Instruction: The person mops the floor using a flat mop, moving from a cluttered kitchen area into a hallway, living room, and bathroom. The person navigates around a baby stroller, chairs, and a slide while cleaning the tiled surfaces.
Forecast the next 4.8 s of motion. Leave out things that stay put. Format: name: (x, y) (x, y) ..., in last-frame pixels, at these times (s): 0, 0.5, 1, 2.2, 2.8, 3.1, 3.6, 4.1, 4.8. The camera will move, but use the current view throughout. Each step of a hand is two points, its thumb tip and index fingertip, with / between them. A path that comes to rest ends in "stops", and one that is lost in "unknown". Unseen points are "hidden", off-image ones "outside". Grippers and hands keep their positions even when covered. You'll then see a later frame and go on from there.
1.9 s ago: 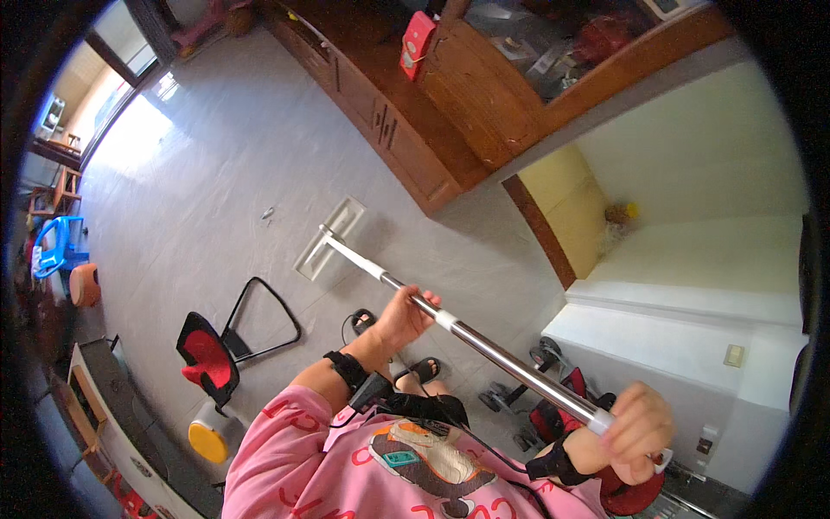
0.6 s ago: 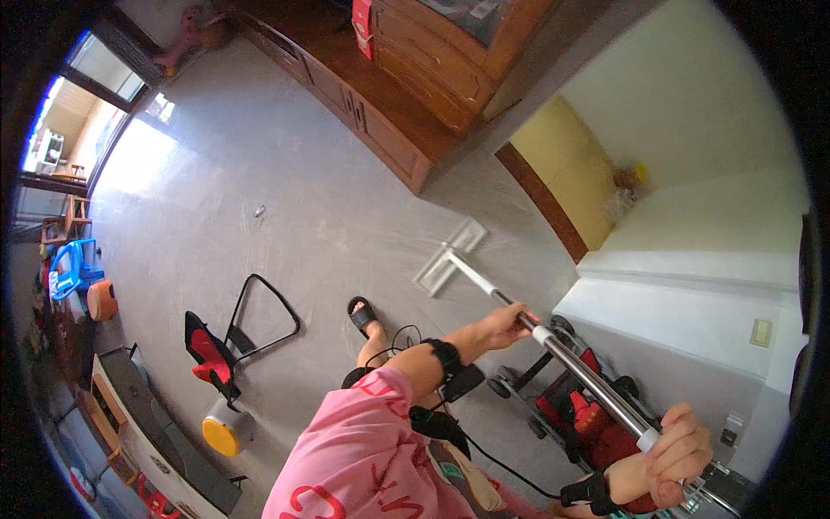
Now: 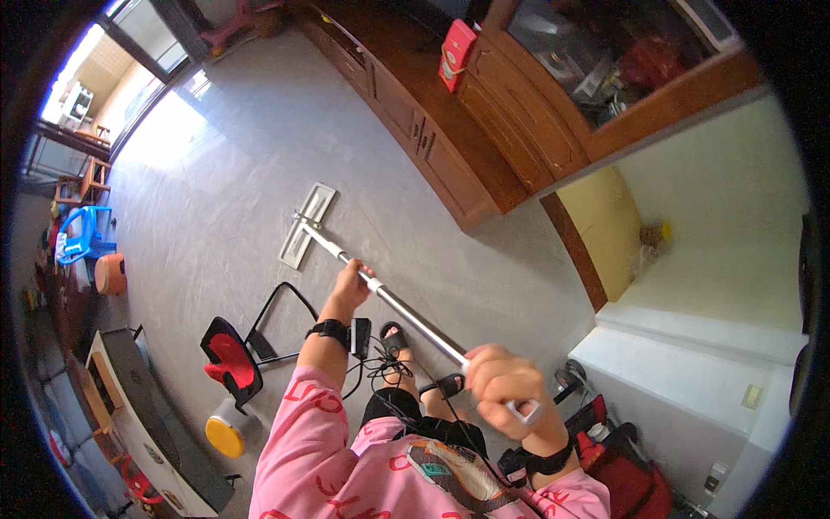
flat mop with metal pole: (368, 279) (460, 298) (361, 213) (187, 121) (142, 100) (133, 96) (117, 91) (110, 89) (79, 121)
left hand: (360, 260)/(363, 265) (472, 275)/(481, 287) (375, 223)/(383, 225) (222, 138)/(226, 139) (178, 118)/(181, 119) (165, 111)/(169, 112) (144, 102)/(147, 102) (133, 100)/(135, 101) (104, 133)/(105, 127)
right hand: (489, 412)/(502, 410) (651, 450)/(646, 446) (523, 240)/(543, 238) (149, 87)/(159, 71) (108, 68)/(115, 56) (104, 65)/(111, 55) (93, 66)/(98, 60) (93, 62)/(96, 57) unknown

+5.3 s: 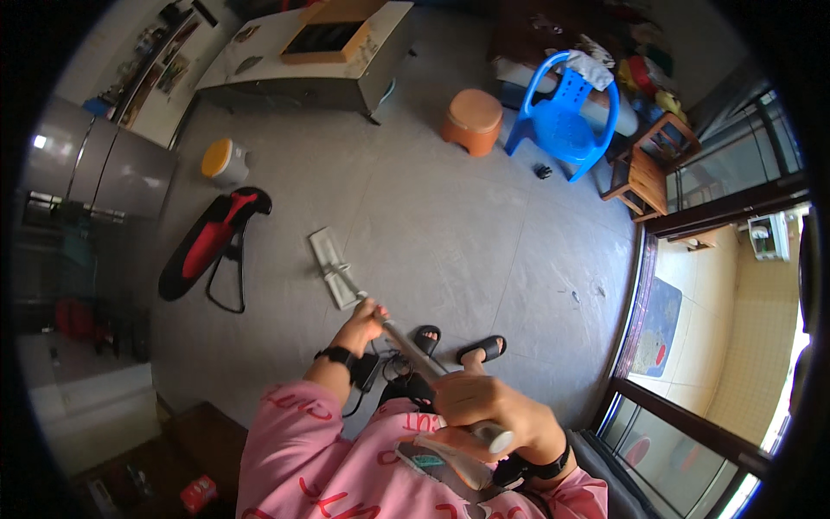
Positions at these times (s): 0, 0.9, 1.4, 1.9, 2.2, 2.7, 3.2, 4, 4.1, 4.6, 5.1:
flat mop with metal pole: (393, 331) (613, 315) (558, 253) (644, 304) (653, 295) (681, 298) (738, 341) (776, 324) (781, 315) (793, 246) (786, 195)
left hand: (375, 301)/(375, 304) (581, 300)/(582, 307) (514, 245)/(517, 250) (611, 310)/(610, 314) (619, 298)/(618, 302) (637, 287)/(635, 289) (687, 310)/(684, 321) (740, 323)/(741, 328) (750, 313)/(750, 316) (770, 237)/(769, 238) (764, 190)/(765, 193)
right hand: (450, 436)/(473, 431) (696, 457)/(700, 446) (672, 325)/(674, 328) (709, 353)/(714, 360) (703, 342)/(714, 349) (733, 361)/(730, 372) unknown

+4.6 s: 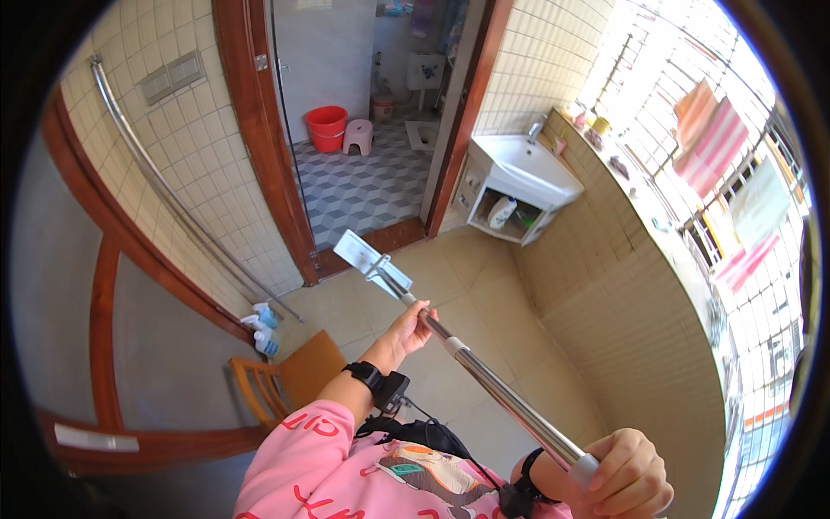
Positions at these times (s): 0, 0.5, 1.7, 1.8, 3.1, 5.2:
flat mop with metal pole: (437, 328) (412, 157) (398, 62) (399, 61) (443, 57) hidden
handheld bidet sprayer: hidden (378, 60) (378, 60) (378, 60) (378, 60) (428, 77)
left hand: (426, 302)/(422, 309) (404, 188)/(408, 192) (402, 85)/(405, 90) (403, 85)/(406, 90) (408, 71)/(406, 75) (425, 81)/(422, 88)
right hand: outside (492, 118)/(486, 123) (409, 27)/(413, 34) (410, 26)/(414, 33) (467, 46)/(462, 48) unknown

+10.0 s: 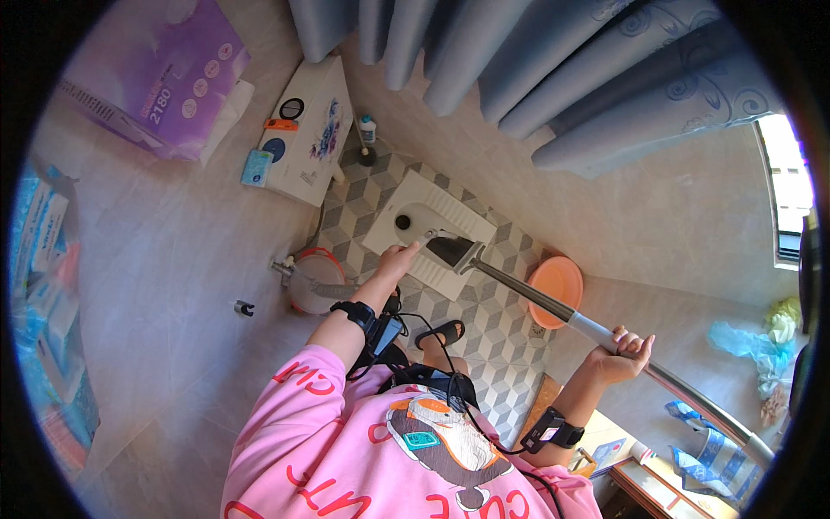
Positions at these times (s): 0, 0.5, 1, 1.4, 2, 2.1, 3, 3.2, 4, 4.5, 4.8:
handheld bidet sprayer: (424, 240) (416, 235) (426, 239) (434, 242) (426, 252) (425, 252) (410, 253) (412, 252) (426, 263) (428, 276) (420, 261)
left hand: (417, 242)/(409, 253) (412, 239)/(404, 250) (421, 239)/(414, 253) (427, 240)/(423, 255) (417, 252)/(409, 266) (415, 254)/(408, 266) (405, 256)/(396, 265) (405, 256)/(398, 266) (420, 267)/(412, 275) (421, 278)/(410, 281) (411, 265)/(402, 273)
right hand: (656, 340)/(635, 355) (657, 342)/(635, 356) (655, 342)/(634, 356) (655, 341)/(634, 354) (656, 340)/(634, 354) (656, 340)/(634, 354) (657, 338)/(640, 342) (659, 335)/(646, 335) (658, 328)/(633, 331) stops

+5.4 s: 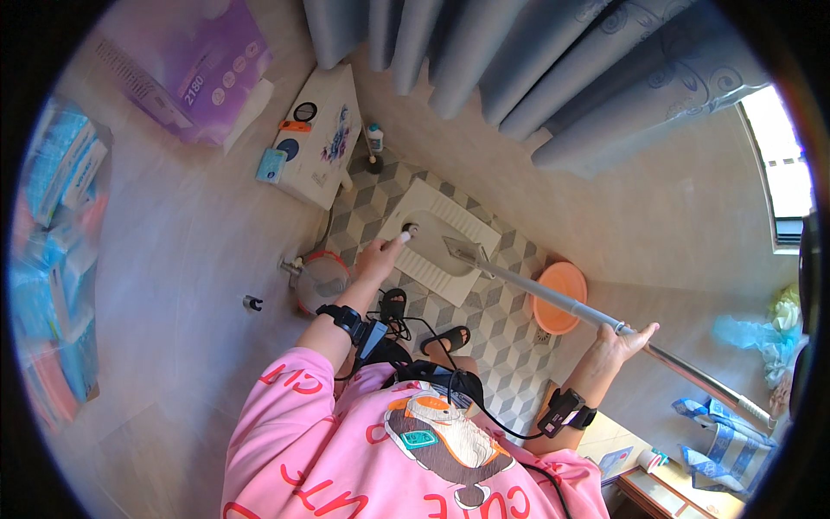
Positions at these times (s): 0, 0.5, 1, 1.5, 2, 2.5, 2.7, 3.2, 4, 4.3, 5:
flat mop with metal pole: (565, 304) (575, 309) (570, 309) (572, 307) (573, 309) (571, 308) (571, 307) (570, 301) (561, 290) stops
handheld bidet sprayer: (406, 235) (417, 177) (418, 167) (439, 181) (452, 203) (433, 219) (434, 249) (410, 302) (407, 260) stops
left hand: (405, 237)/(388, 248) (410, 181)/(402, 195) (413, 170)/(399, 179) (435, 183)/(421, 192) (447, 203)/(435, 213) (429, 220)/(414, 229) (431, 250)/(416, 255) (411, 306)/(400, 297) (401, 261)/(395, 271) stops
right hand: (658, 323)/(635, 325) (658, 327)/(641, 329) (654, 327)/(642, 335) (654, 330)/(643, 337) (652, 333)/(643, 339) (653, 331)/(643, 337) (652, 331)/(642, 337) (652, 325)/(641, 333) (648, 310)/(633, 323) stops

